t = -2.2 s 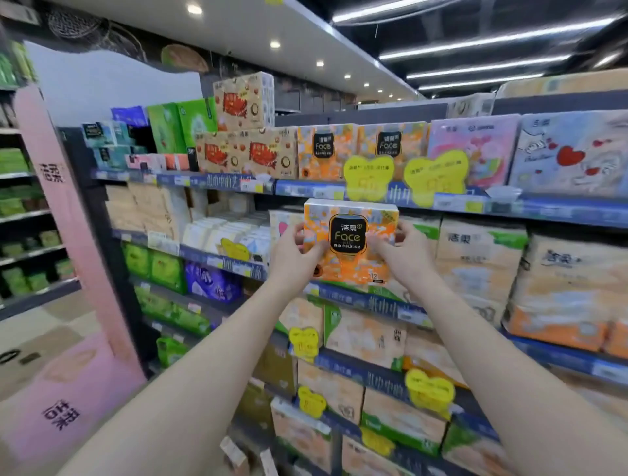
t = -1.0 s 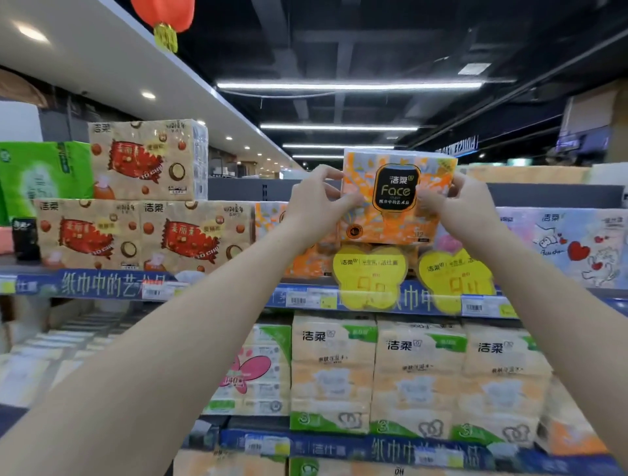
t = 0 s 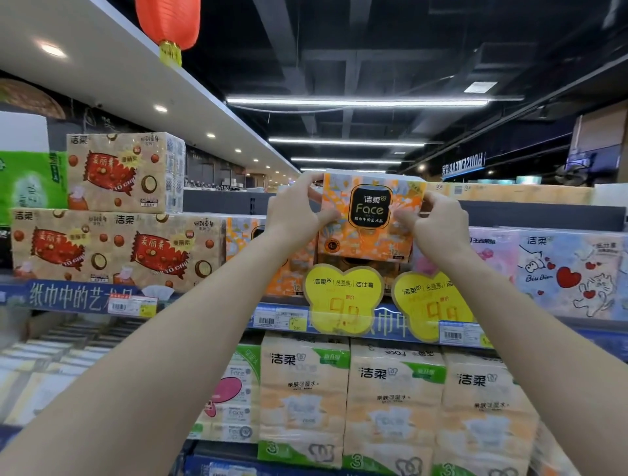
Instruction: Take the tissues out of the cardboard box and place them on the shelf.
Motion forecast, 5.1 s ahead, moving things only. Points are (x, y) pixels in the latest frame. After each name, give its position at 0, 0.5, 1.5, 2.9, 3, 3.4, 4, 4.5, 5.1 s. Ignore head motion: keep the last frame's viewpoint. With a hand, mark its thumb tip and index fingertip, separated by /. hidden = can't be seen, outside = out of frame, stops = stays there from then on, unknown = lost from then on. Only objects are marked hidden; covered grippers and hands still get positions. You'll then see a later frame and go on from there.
orange Face tissue pack: (370, 217) (364, 254) (358, 259) stops
left hand: (339, 209)/(323, 176) (338, 248)/(327, 208) (330, 243)/(326, 209) (416, 402)/(402, 358) outside/(471, 450) unknown
right hand: (397, 208)/(403, 202) (392, 241)/(399, 211) (387, 246)/(397, 218) (510, 445)/(504, 409) outside unknown

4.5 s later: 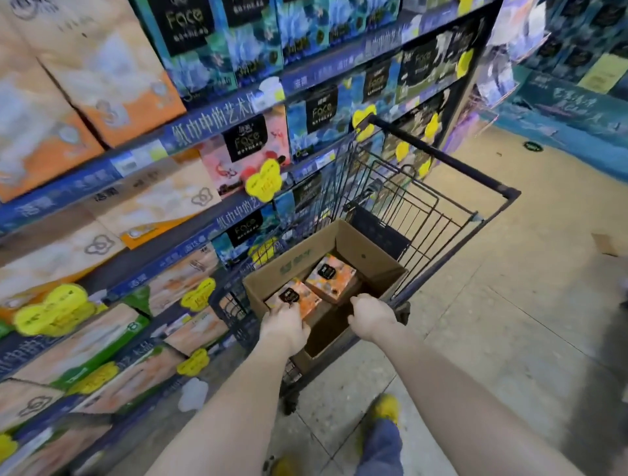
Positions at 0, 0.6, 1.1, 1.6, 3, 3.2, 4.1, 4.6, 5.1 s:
orange Face tissue pack: (332, 276) (332, 276) (332, 276) (328, 275) (295, 223) (265, 222) outside hidden hidden
left hand: (306, 322)/(295, 314) (322, 283)/(308, 280) (324, 280)/(313, 282) (331, 279)/(312, 282) (287, 227)/(267, 236) (251, 228)/(226, 236) unknown
right hand: (351, 312)/(352, 304) (356, 269)/(356, 270) (349, 259)/(349, 258) (337, 269)/(335, 267) (303, 211)/(301, 209) (274, 207)/(270, 199) outside unknown

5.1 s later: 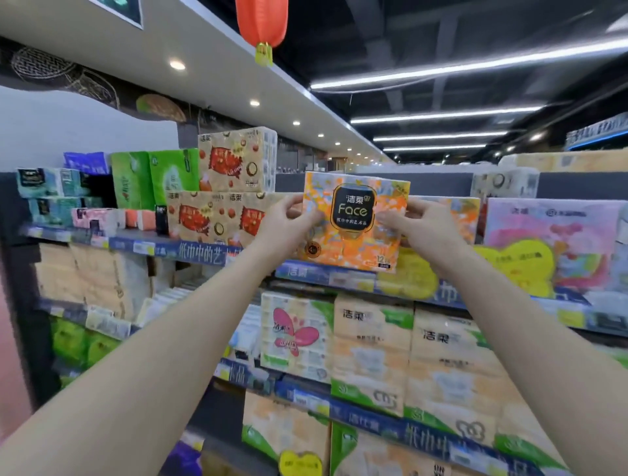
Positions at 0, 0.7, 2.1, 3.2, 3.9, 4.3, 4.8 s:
orange Face tissue pack: (353, 222) (354, 143) (357, 163) (351, 166) stops
left hand: (323, 211)/(315, 202) (323, 145)/(324, 132) (329, 168)/(318, 157) outside unknown
right hand: (377, 215)/(380, 211) (366, 131)/(369, 132) (368, 158)/(375, 159) outside unknown

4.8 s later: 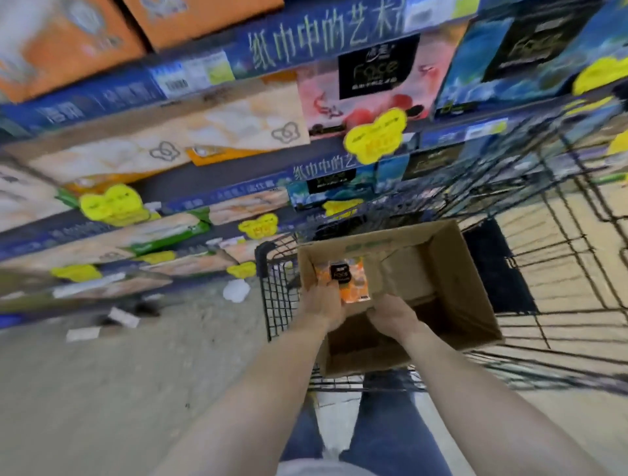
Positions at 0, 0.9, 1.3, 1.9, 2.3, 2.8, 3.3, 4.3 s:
orange Face tissue pack: (343, 280) (342, 279) (359, 282) (378, 282) (357, 261) (182, 298) outside hidden
left hand: (347, 302)/(337, 291) (355, 297)/(332, 283) (352, 289)/(331, 277) (361, 284)/(346, 278) (343, 270)/(330, 270) (149, 325)/(140, 315) outside unknown
right hand: (373, 308)/(370, 307) (357, 276)/(358, 275) (372, 284)/(375, 281) (390, 282)/(391, 280) (380, 262)/(379, 256) (215, 298)/(218, 271) outside unknown

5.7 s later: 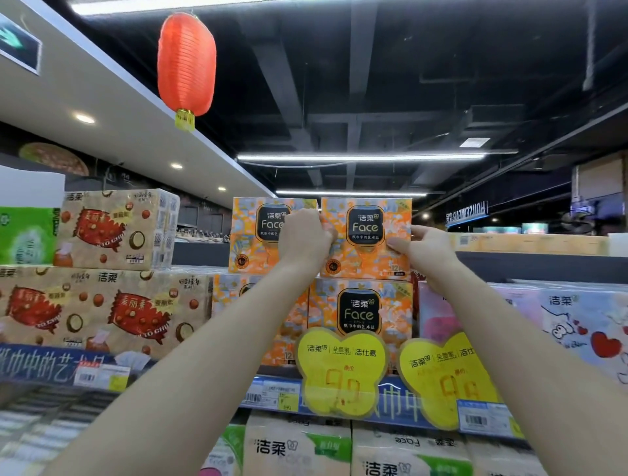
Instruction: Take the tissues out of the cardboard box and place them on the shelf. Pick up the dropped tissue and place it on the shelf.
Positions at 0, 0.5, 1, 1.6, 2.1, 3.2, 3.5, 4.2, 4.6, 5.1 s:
orange Face tissue pack: (365, 237) (360, 238) (357, 238) (354, 238) (338, 232) stops
left hand: (328, 226)/(323, 231) (329, 229)/(320, 228) (330, 235)/(324, 242) (329, 246)/(321, 241) (320, 269)/(309, 257) outside outside outside outside outside
right hand: (387, 235)/(393, 230) (380, 234)/(385, 235) (379, 234)/(385, 234) (391, 248)/(406, 239) (371, 279)/(372, 254) outside outside outside outside outside

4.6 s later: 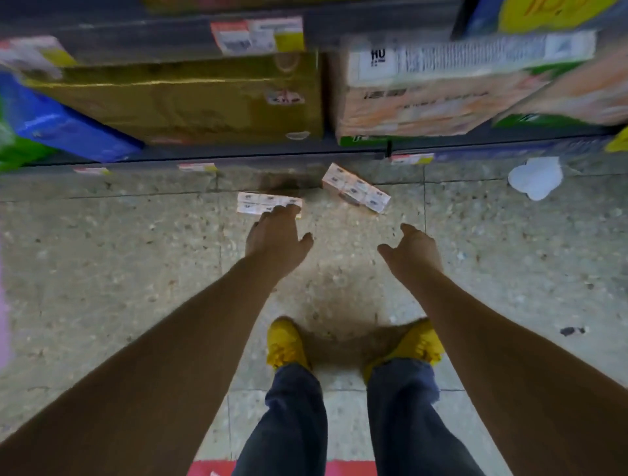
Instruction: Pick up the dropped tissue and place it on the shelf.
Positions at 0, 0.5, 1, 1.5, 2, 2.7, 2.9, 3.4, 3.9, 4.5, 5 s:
orange Face tissue pack: (355, 189) (355, 189) (387, 214) (608, 202) hidden hidden hidden hidden hidden hidden hidden
left hand: (313, 233)/(298, 207) (331, 197)/(327, 174) (367, 206)/(360, 187) outside unknown
right hand: (381, 243)/(403, 221) (368, 219)/(392, 193) (401, 236)/(409, 219) outside unknown

